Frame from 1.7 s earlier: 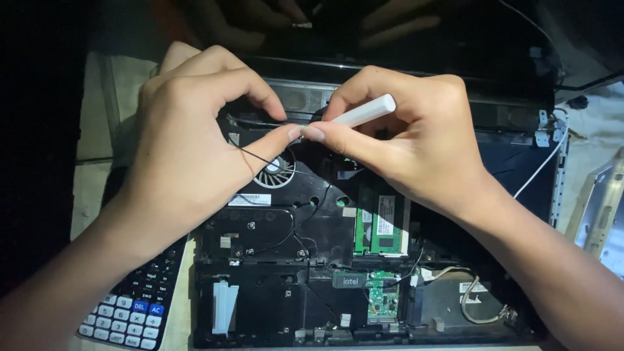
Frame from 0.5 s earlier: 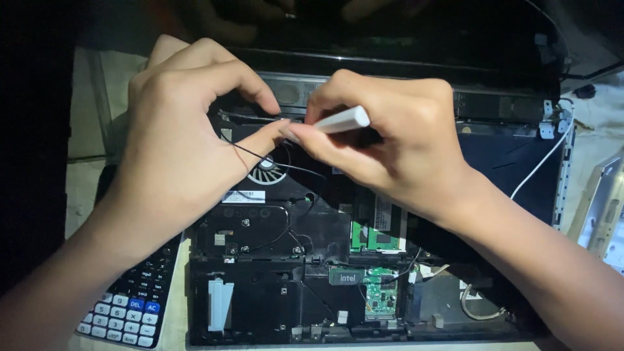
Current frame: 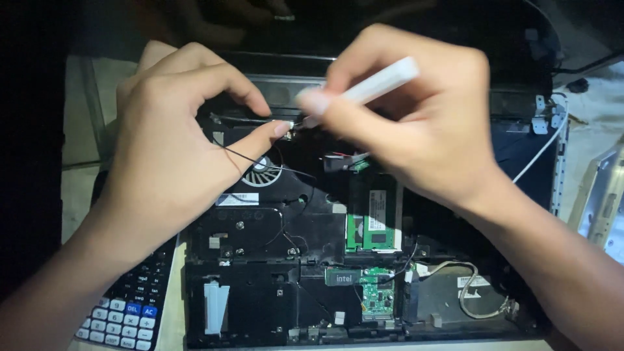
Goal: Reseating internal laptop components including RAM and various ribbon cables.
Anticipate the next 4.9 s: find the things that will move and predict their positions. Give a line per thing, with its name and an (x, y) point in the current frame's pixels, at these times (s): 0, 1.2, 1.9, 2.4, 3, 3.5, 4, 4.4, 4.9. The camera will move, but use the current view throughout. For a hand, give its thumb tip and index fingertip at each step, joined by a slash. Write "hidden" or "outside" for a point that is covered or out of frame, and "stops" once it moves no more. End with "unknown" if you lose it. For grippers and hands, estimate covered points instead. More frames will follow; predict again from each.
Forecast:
white precision screwdriver: (369, 90) (327, 133) (329, 129) (325, 135) (331, 132) (331, 137) (384, 107) (345, 114) (335, 124)
right hand: (304, 95)/(331, 105) (321, 134)/(316, 138) (326, 133)/(320, 142) (320, 141)/(317, 148) (323, 135)/(319, 146) (321, 135)/(315, 145) (348, 105)/(345, 126) (294, 125)/(317, 123) (286, 137)/(307, 132)

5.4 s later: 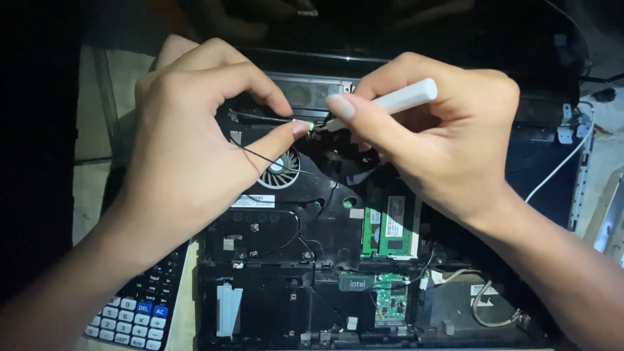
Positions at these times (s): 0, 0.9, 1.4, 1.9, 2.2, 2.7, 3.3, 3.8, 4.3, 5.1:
white precision screwdriver: (383, 105) (364, 119) (354, 137) (365, 122) (361, 123) (365, 136) (427, 97) (475, 111) (447, 133) (366, 118)
long thin black wire: (257, 154) (262, 158) (263, 156) (260, 158) (256, 161) (258, 160) (259, 157) (245, 171) (278, 179) hidden
left hand: (306, 127)/(283, 113) (309, 124)/(283, 112) (307, 121)/(281, 110) (307, 122)/(284, 110) (306, 119)/(282, 113) (305, 125)/(285, 112) (307, 126)/(285, 113) (298, 115)/(275, 118) (308, 168)/(293, 159) (245, 313)/(270, 231)
right hand: (334, 97)/(354, 114) (314, 129)/(334, 130) (306, 141)/(331, 140) (318, 128)/(336, 135) (317, 132)/(336, 139) (320, 156)/(330, 142) (370, 82)/(383, 117) (395, 135)/(370, 118) (399, 152)/(379, 134) (314, 122)/(335, 126)

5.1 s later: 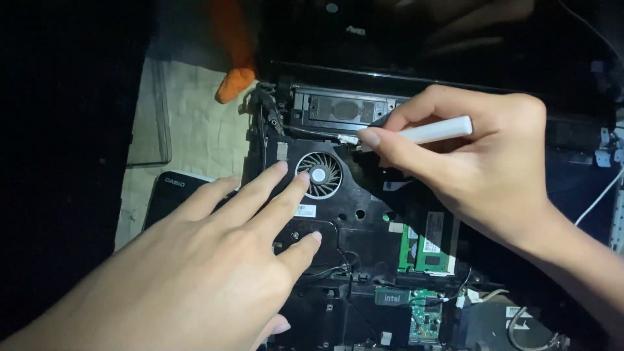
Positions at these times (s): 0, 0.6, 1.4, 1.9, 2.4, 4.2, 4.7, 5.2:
white precision screwdriver: (417, 135) (410, 144) (392, 144) (411, 141) (386, 142) (570, 235) stops
left hand: (277, 324)/(305, 241) (277, 324)/(301, 236) (277, 319)/(305, 228) (276, 331)/(303, 233) (274, 322)/(307, 234) unknown
right hand: (364, 137)/(384, 141) (360, 138)/(382, 148) (347, 132)/(370, 146) (364, 124)/(383, 140) (343, 133)/(373, 145) (529, 212)/(538, 221) (526, 216)/(535, 225) (530, 215)/(536, 227)

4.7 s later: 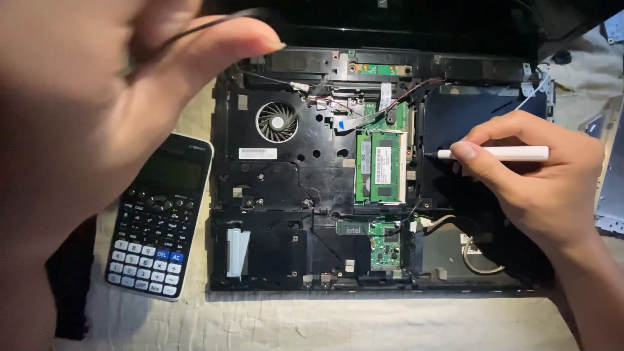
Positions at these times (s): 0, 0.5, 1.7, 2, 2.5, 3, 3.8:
white precision screwdriver: (492, 153) (491, 152) (266, 184) (265, 185) (257, 214) (309, 189) hidden
long thin black wire: hidden (243, 147) (224, 146) (204, 135) (206, 140) (217, 137) (193, 176)
right hand: (457, 142)/(466, 149) (458, 139)/(466, 151) (243, 180)/(225, 141) (245, 181)/(213, 137) (269, 193)/(214, 167) (258, 180)/(251, 176) (254, 255)/(215, 228)

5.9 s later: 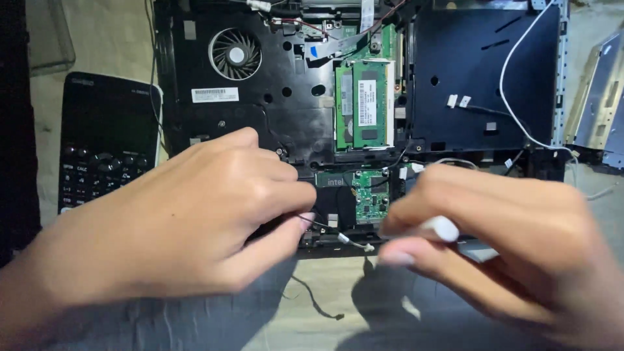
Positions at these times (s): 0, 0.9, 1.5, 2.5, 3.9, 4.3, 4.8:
white precision screwdriver: hidden (442, 210) (418, 222) (415, 220) (416, 239) (389, 251) (384, 258)
long thin black wire: (161, 132) (176, 130) (177, 129) (183, 129) (198, 144) (201, 148) (253, 164)
left hand: (307, 227)/(264, 239) (329, 177)/(326, 186) (342, 193)/(325, 195) (344, 215)/(339, 214) (362, 242)/(349, 231) (345, 241)/(330, 237) (347, 250)/(332, 240)

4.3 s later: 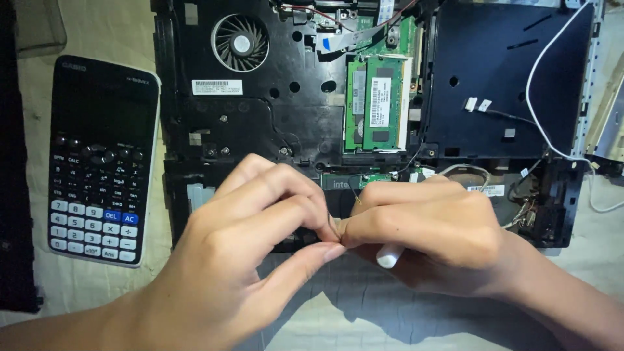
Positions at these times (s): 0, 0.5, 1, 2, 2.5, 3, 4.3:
white precision screwdriver: (389, 255) (384, 264) (525, 234) (393, 244) (391, 242) (393, 248) (347, 252)
long thin black wire: (190, 137) (248, 156) (240, 168) (252, 160) (259, 155) (262, 154) (251, 158)
left hand: (343, 242)/(327, 238) (345, 251)/(329, 240) (343, 233)/(327, 239) (325, 225)/(323, 237) (321, 224)/(322, 238) (324, 217)/(320, 237) (323, 213)/(319, 222)
right hand: (365, 220)/(345, 238) (370, 234)/(349, 243) (374, 263)/(384, 243) (354, 263)/(365, 239) (353, 267)/(361, 234) (355, 275)/(359, 238) (341, 253)/(360, 260)

